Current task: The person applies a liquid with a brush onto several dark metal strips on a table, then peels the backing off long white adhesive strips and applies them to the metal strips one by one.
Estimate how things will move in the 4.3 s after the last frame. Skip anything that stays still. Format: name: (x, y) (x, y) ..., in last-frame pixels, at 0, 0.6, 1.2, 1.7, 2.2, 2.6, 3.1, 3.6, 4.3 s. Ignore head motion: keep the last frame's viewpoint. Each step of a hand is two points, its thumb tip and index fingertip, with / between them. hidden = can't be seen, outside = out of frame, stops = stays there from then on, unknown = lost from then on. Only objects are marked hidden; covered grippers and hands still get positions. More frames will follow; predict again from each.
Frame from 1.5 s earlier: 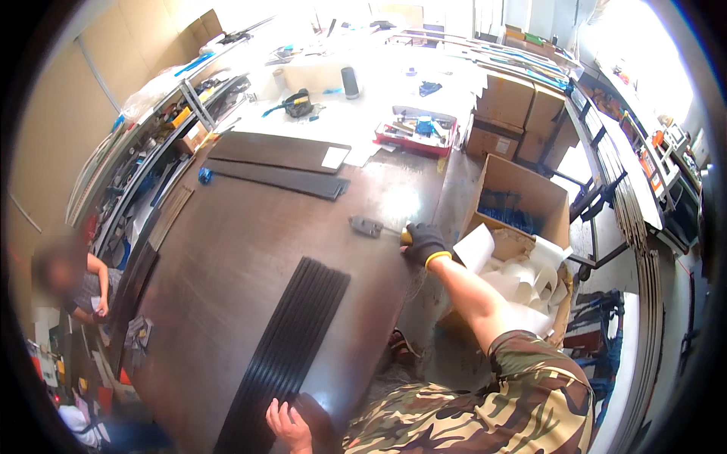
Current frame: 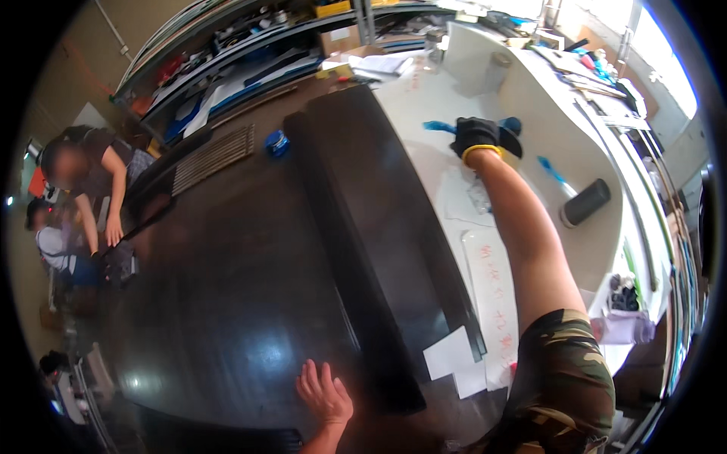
blue-handled paint brush: (452, 128) (527, 136) (515, 150) (545, 157) (544, 206) (528, 176) (546, 155) (537, 195) (565, 171)
right hand: (462, 135)/(463, 134) (526, 126)/(524, 136) (503, 146)/(501, 140) (532, 162)/(530, 152) (530, 210)/(528, 201) (529, 174)/(529, 179) (535, 172)/(529, 158) (535, 191)/(530, 185) (548, 178)/(545, 169)

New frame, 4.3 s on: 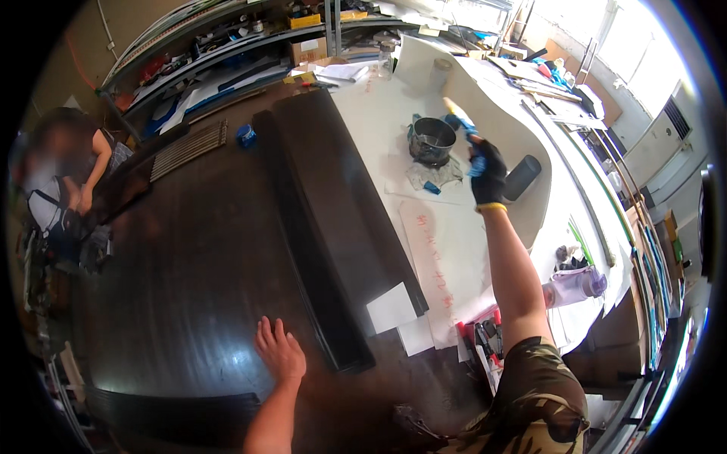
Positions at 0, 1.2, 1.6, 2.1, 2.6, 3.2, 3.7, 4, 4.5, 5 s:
blue-handled paint brush: (469, 132) (175, 425) (227, 405) (147, 419) (188, 410) (116, 418) (277, 431) (159, 430) (192, 418) (169, 443)
left hand: (289, 337)/(280, 323) (135, 438)/(129, 437) (133, 435)/(127, 435) (128, 432)/(122, 429) (122, 429)/(116, 427) stops
right hand: (475, 154)/(472, 147) (181, 436)/(186, 428) (232, 412)/(239, 414) (151, 425)/(145, 418) (190, 415)/(196, 421) (119, 424)/(119, 420) (273, 432)/(279, 433) (167, 441)/(163, 436) (201, 420)/(199, 425) (177, 453)/(174, 451)

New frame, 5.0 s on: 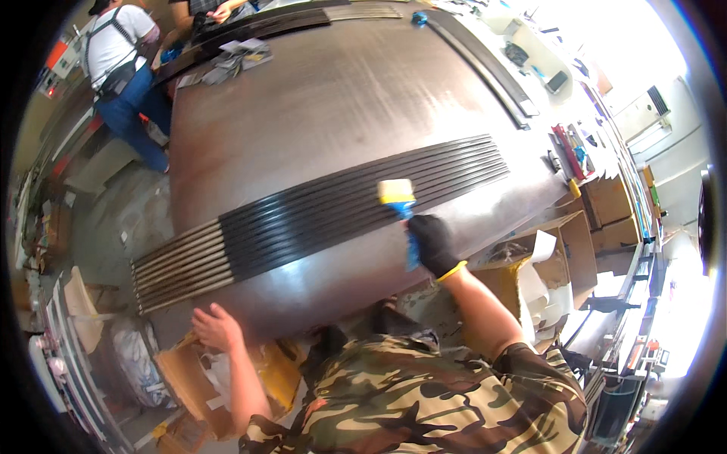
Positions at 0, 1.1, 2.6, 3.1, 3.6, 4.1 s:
blue-handled paint brush: (404, 216) (429, 226) (501, 208) (410, 261) (399, 243) (325, 272)
right hand: (413, 230)/(411, 226) (435, 243)/(430, 234) (502, 223)/(500, 218) (440, 261)/(435, 257) (403, 267)/(395, 265) (313, 301)/(312, 292)

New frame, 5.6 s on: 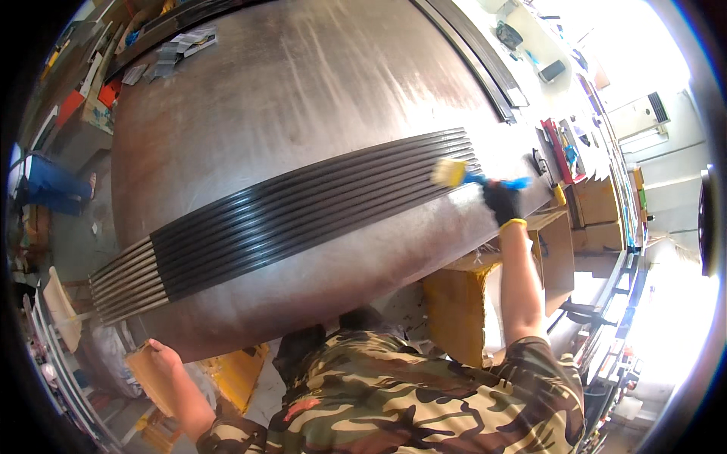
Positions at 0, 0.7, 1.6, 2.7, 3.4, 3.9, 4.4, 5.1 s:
blue-handled paint brush: (476, 178) (186, 262) (245, 224) (487, 161) (498, 178) (490, 133) (484, 103) (431, 220)
left hand: (151, 338)/(155, 350) (148, 331)/(154, 334) (149, 336)/(158, 341) (314, 252)/(314, 251) (308, 247)/(315, 251) (310, 250)/(319, 248) (309, 252)/(315, 248) (310, 254)/(324, 245)
right hand: (486, 177)/(485, 182) (200, 254)/(205, 253) (252, 240)/(243, 229) (502, 169)/(498, 165) (506, 175)/(498, 171) (500, 141)/(497, 135) (491, 117)/(488, 114) (443, 195)/(437, 193)

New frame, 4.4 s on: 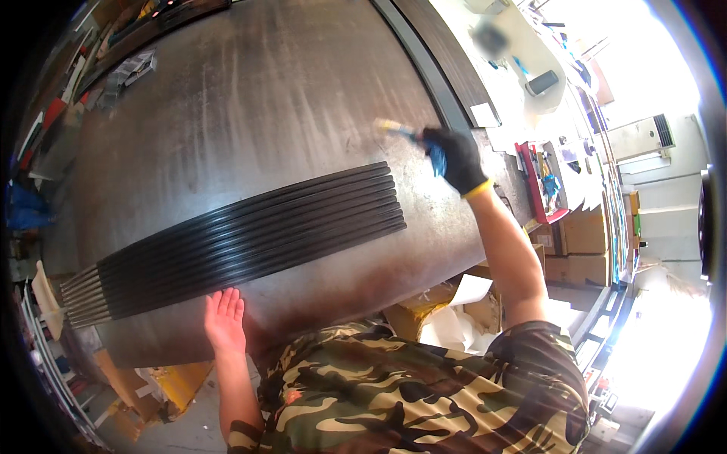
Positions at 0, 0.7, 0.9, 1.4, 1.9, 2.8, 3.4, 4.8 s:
blue-handled paint brush: (415, 137) (311, 289) (354, 168) (230, 222) (147, 306) (111, 320) (122, 337) (110, 363)
left hand: (205, 298)/(221, 289) (205, 300)/(227, 287) (203, 300)/(228, 286) (129, 339)/(121, 338) (110, 312)/(99, 316) (111, 316)/(100, 319) (90, 283)/(77, 272) (93, 281)/(82, 269)
right hand: (423, 156)/(420, 151) (330, 262)/(322, 260) (356, 174)/(353, 168) (236, 231)/(231, 223) (151, 309)/(149, 302) (108, 314)/(107, 307) (117, 324)/(117, 319) (93, 309)/(88, 311)

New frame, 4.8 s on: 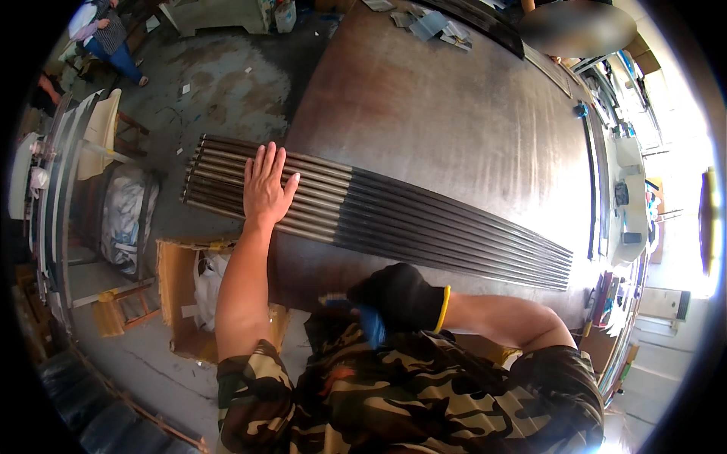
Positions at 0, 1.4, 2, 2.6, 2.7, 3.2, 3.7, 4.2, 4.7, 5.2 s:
blue-handled paint brush: (352, 306) (367, 242) (410, 165) (436, 192) (375, 259) (431, 217) (396, 239) (423, 194) (396, 272) (412, 246)
left hand: (294, 174)/(280, 148) (297, 174)/(282, 147) (297, 173)/(283, 147) (292, 173)/(277, 150) (284, 182)/(266, 163) (296, 257)/(275, 247) (299, 254)/(277, 245) stops
right hand: (366, 224)/(368, 224) (384, 236)/(381, 235) (420, 175)/(417, 169) (439, 203)/(440, 199) (402, 251)/(401, 247) (434, 230)/(433, 237) (425, 213)/(423, 220) (432, 200)/(430, 203) (411, 276)/(409, 270) (428, 240)/(427, 237)

